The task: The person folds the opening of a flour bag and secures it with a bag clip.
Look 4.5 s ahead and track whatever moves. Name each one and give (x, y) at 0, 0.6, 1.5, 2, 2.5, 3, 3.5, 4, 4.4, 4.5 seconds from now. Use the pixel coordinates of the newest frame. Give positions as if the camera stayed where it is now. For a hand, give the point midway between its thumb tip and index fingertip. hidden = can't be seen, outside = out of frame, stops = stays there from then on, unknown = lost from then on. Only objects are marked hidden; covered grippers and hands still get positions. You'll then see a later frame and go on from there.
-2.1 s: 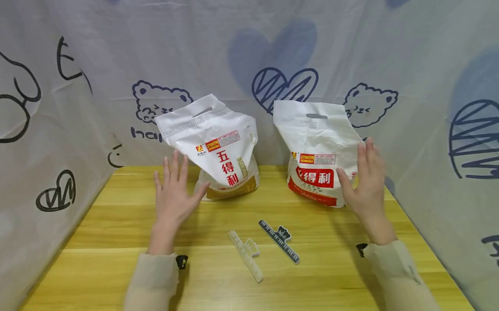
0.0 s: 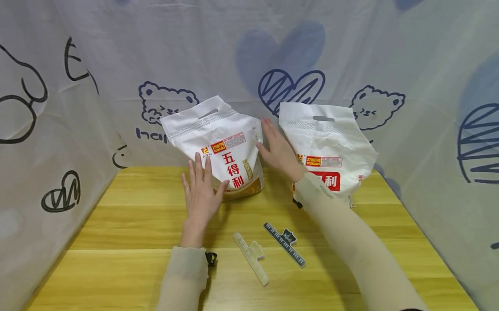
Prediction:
left hand: (218, 168) (219, 167) (224, 131) (227, 110) (229, 107) (228, 115) (226, 120) (224, 130) (220, 137) (220, 137)
right hand: (258, 132) (256, 127) (256, 128) (255, 130) (255, 132) (256, 134) (256, 140) (255, 146) (252, 151) (252, 150)

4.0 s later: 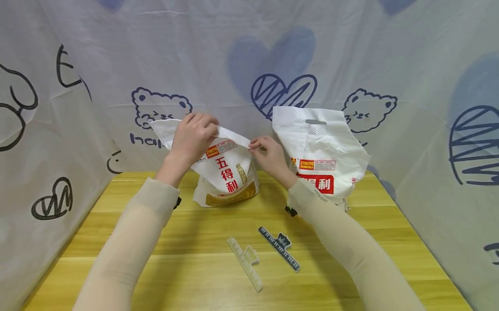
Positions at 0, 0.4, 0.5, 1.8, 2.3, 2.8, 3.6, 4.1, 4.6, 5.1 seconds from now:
right hand: (249, 150) (246, 154) (245, 154) (243, 141) (243, 142) (244, 143) (255, 149) (264, 164) (270, 183) (278, 201)

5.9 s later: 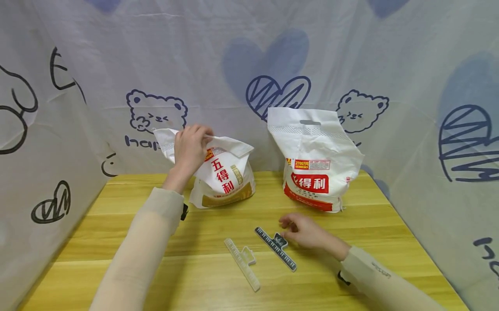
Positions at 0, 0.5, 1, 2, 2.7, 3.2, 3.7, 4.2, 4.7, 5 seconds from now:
black bag clip: (277, 248) (276, 248) (277, 245) (280, 229) (277, 211) (273, 194) (268, 179) (264, 167) (257, 156) (252, 150)
right hand: (277, 225) (275, 233) (277, 230) (281, 215) (280, 202) (277, 189) (273, 177) (269, 166) (261, 154) (257, 149)

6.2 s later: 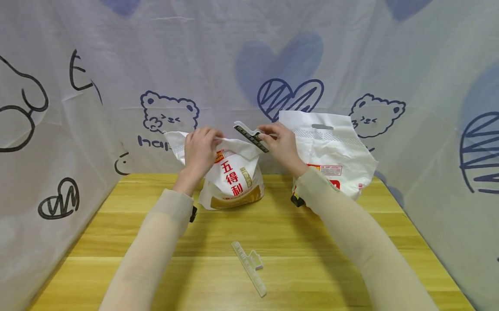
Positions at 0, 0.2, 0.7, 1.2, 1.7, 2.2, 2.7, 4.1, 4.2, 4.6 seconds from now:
black bag clip: (252, 137) (249, 136) (244, 140) (242, 143) (238, 146) (235, 145) (236, 143) (242, 144) stops
left hand: (222, 139) (221, 138) (220, 137) (219, 136) (219, 135) (219, 135) (221, 135) (255, 144) (259, 145) (275, 146)
right hand: (257, 133) (254, 132) (249, 135) (246, 138) (243, 140) (241, 140) (244, 136) (284, 158) (287, 160) (310, 161)

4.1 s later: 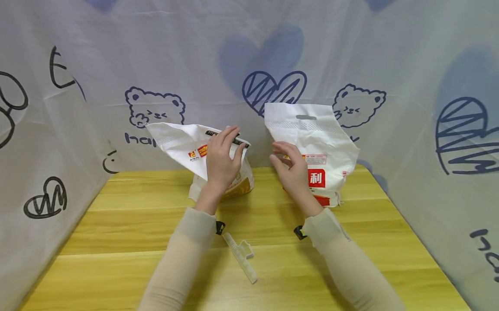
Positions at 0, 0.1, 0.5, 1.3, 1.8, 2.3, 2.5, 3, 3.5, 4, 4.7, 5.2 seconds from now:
left hand: (241, 137) (245, 138) (261, 139) (291, 121) (308, 114) (318, 113) (318, 114) (314, 123) (307, 130) (300, 134) (302, 135) (306, 129)
right hand: (270, 150) (273, 152) (294, 151) (348, 139) (346, 141) (339, 142) (339, 142) (337, 143) (336, 147) (331, 152) stops

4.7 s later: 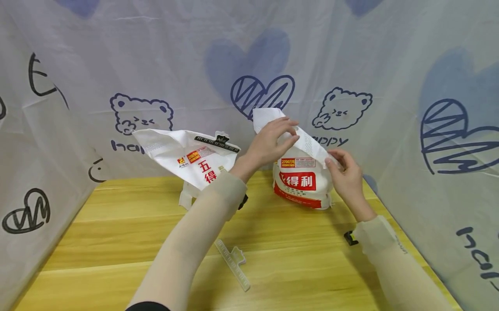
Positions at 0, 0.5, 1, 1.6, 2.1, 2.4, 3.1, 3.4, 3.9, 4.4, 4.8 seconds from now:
right hand: (323, 155) (322, 156) (322, 156) (323, 157) (324, 166) (313, 178) (271, 233) (260, 252) (245, 272) (248, 276) (253, 280)

